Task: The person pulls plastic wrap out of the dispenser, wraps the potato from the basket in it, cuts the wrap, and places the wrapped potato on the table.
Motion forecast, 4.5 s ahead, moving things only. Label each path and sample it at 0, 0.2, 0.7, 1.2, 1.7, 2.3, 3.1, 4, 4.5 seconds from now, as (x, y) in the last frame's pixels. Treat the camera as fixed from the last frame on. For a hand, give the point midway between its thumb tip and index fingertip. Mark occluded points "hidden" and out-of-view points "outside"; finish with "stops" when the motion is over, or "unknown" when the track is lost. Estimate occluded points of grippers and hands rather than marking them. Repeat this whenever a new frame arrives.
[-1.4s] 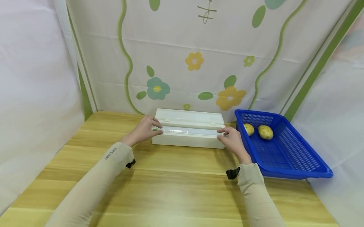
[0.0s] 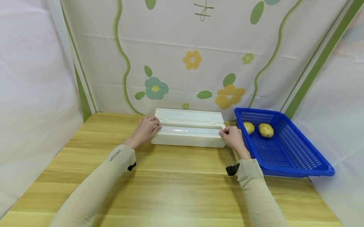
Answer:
clear plastic wrap: (189, 131) (190, 131) (190, 129) (190, 126) (192, 122) (192, 118) (192, 118) (193, 112) (194, 109)
left hand: (160, 128) (160, 127) (160, 123) (159, 117) (157, 110) (156, 102) (156, 99) (156, 88) (156, 80)
right hand: (221, 133) (221, 133) (224, 127) (227, 121) (232, 115) (235, 108) (237, 109) (241, 98) (246, 91)

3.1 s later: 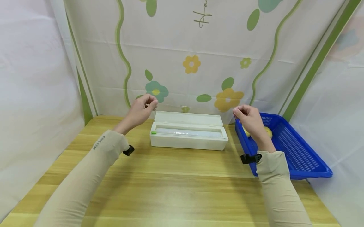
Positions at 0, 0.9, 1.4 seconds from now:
clear plastic wrap: (192, 120) (192, 115) (193, 112)
left hand: (157, 102) (157, 91) (157, 84)
right hand: (235, 111) (239, 101) (243, 94)

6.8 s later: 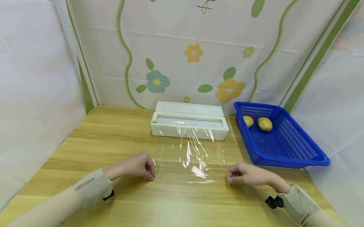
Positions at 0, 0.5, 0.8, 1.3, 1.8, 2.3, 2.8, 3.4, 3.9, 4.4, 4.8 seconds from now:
right hand: (232, 184) (228, 186) (227, 185) (228, 187) (228, 187) (228, 181) (252, 134) (257, 117) (256, 116) (251, 119) (248, 123)

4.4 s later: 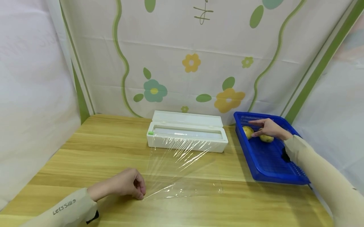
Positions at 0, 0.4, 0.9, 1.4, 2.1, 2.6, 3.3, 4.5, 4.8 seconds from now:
yellow potato: (247, 132) (248, 132) (250, 136) (251, 136) (252, 134) (257, 134) (260, 133) (232, 129) (212, 140)
right hand: (252, 130) (248, 133) (250, 135) (249, 136) (252, 134) (258, 133) (261, 131) (233, 128) (212, 139)

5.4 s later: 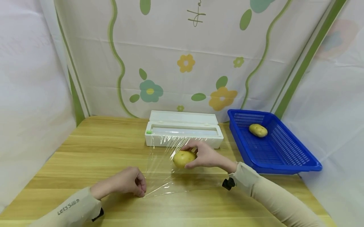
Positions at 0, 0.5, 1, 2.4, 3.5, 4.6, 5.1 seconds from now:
yellow potato: (184, 159) (181, 166) (181, 169) stops
left hand: (142, 197) (143, 197) (143, 196) (143, 196) (144, 194) (163, 196) (162, 188)
right hand: (183, 162) (180, 168) (179, 170) (180, 174) (181, 172) (201, 190) (202, 187)

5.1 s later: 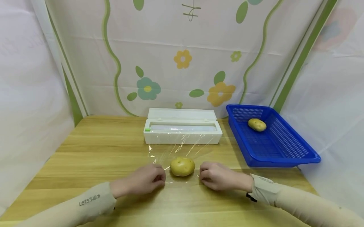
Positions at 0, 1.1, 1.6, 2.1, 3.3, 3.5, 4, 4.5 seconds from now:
clear plastic wrap: (182, 156) (182, 154) (183, 152) (183, 150) (181, 145) (180, 144) stops
yellow potato: (182, 166) (182, 166) (183, 164) (182, 161) (179, 155) (178, 154) (178, 152) (180, 150)
left hand: (163, 185) (174, 169) (183, 169) (181, 160) (177, 153) (176, 154) (173, 144) (176, 154)
right hand: (202, 183) (200, 171) (198, 166) (197, 156) (182, 157) (182, 156) (181, 154) (184, 152)

